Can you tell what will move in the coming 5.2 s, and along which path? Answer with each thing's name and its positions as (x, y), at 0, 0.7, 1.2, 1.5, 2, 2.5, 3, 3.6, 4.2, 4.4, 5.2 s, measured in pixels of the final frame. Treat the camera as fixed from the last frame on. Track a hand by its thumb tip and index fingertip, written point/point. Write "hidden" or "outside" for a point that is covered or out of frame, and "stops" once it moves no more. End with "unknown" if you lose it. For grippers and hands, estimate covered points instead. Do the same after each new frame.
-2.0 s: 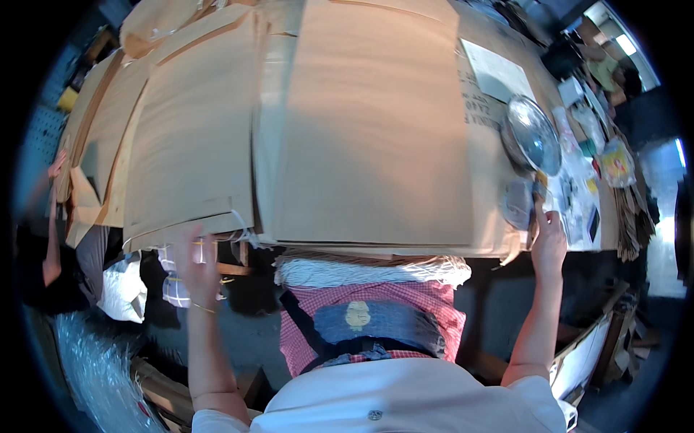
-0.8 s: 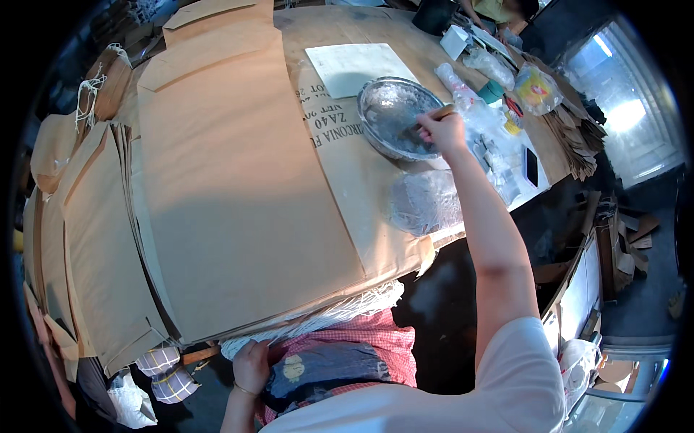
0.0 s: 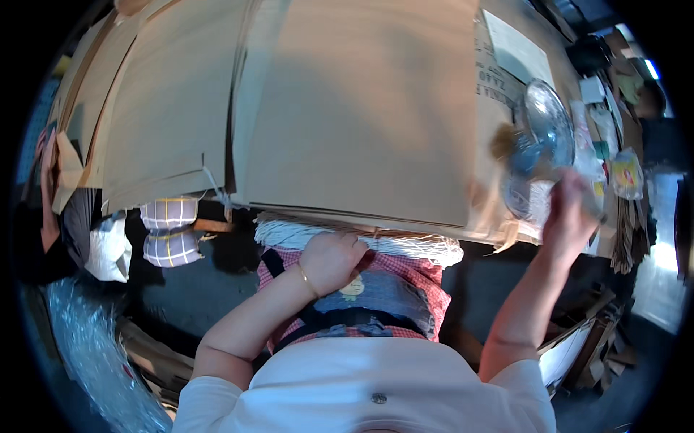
wooden-handled glue brush: (542, 168) (345, 193) (461, 200) (497, 196) (547, 209) stops
brown paper sack: (363, 97) (363, 97) (363, 97) (363, 97) (363, 97) (363, 97) (376, 98) (368, 90) (373, 98) (375, 88) (378, 67)
white string: hidden hidden hidden hidden (340, 284) (373, 188) (378, 192) hidden hidden hidden hidden
left hand: (353, 258)/(354, 246) (285, 237)/(279, 235) (278, 238)/(274, 236) (269, 236)/(266, 238) (300, 315)/(296, 304) (270, 177)/(269, 173) (269, 185)/(274, 178) (280, 191)/(276, 178) (315, 206)/(282, 154) (300, 197)/(261, 153) (301, 191)/(267, 151)
right hand: (561, 175)/(556, 171) (324, 198)/(327, 186) (454, 191)/(461, 198) (509, 192)/(509, 190) (407, 279)/(402, 265) (458, 203)/(458, 203) (456, 215)/(473, 213) (442, 193)/(444, 191) (400, 202)/(437, 169) (447, 197)/(474, 182) (454, 183)/(466, 177)

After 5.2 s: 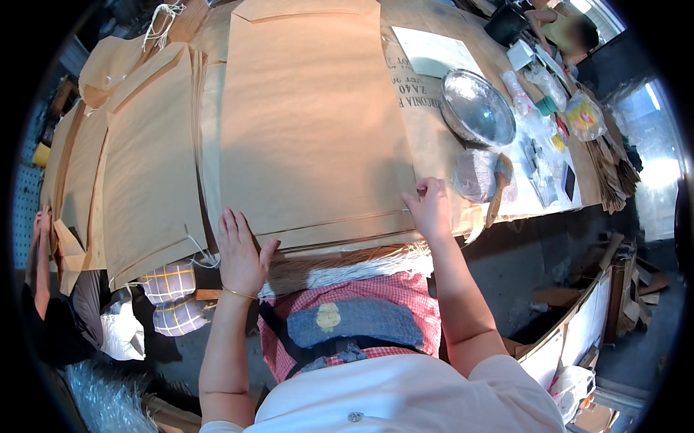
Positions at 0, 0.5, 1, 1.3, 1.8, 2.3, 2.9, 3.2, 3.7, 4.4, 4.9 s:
wooden-handled glue brush: (500, 184) (500, 184) (500, 184) (500, 184) (513, 199) (305, 226) (408, 199) (471, 182) (502, 184) stops
brown paper sack: (309, 117) (282, 111) (142, 167) (154, 169) stops
white string: hidden hidden hidden hidden hidden hidden hidden hidden (322, 305) (334, 221) (335, 223)
left hand: (273, 240)/(237, 212) (219, 248)/(219, 256) (108, 261)/(113, 268) (113, 272)/(109, 271) (305, 290)/(310, 285) (271, 286)/(268, 276) (271, 277)/(268, 274) (267, 281)/(264, 279) (279, 331)/(280, 334) (245, 236)/(241, 232) (250, 245)/(255, 233)
right hand: (407, 197)/(417, 187) (408, 201)/(406, 195) (207, 221)/(205, 214) (369, 245)/(356, 235) (508, 202)/(509, 196) (297, 217)/(298, 216) (399, 187)/(414, 200) (484, 161)/(475, 171) (384, 285)/(374, 272) (417, 211)/(420, 209) (406, 218)/(421, 213)

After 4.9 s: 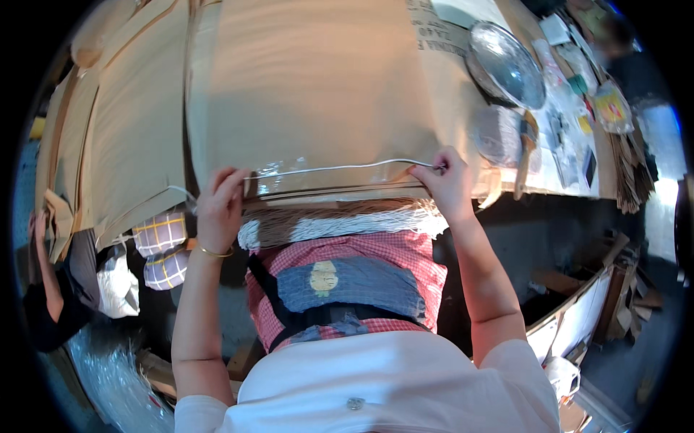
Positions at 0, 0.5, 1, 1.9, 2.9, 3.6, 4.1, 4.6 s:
brown paper sack: (320, 81) (318, 71) (322, 77) (315, 59) (320, 56) (318, 62) (314, 50) (149, 98)
left hand: (238, 189)/(245, 175) (245, 174)/(239, 172) (243, 167)/(232, 159) (243, 180)/(221, 153) (242, 179)/(222, 153) unknown
right hand: (418, 169)/(436, 166) (407, 150)/(412, 151) (407, 146)/(417, 139) (424, 157)/(438, 138) (429, 159)/(439, 146) (431, 159)/(442, 150) (460, 159)/(460, 138) (275, 143)/(272, 132)

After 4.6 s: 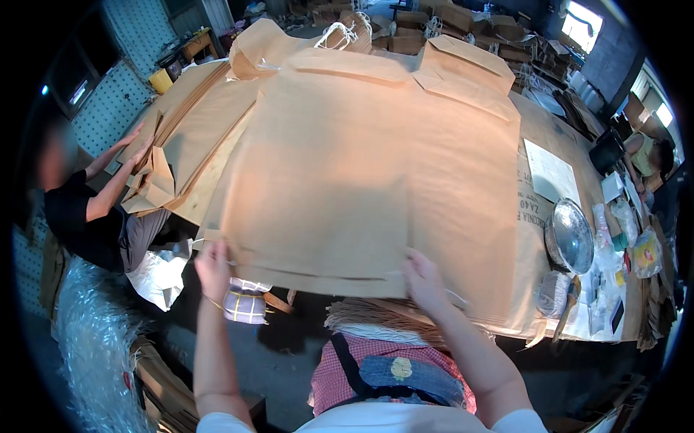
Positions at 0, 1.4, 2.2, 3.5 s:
wooden-handled glue brush: (569, 303) (569, 303) (572, 305) (495, 287)
brown paper sack: (325, 173) (302, 192) stops
left hand: (225, 240)/(228, 246) (408, 339)/(415, 340) (367, 344)/(369, 339) (366, 310)/(368, 303)
right hand: (406, 262)/(404, 252) (442, 359)/(415, 335) (573, 321)/(573, 308) (495, 282)/(500, 287)

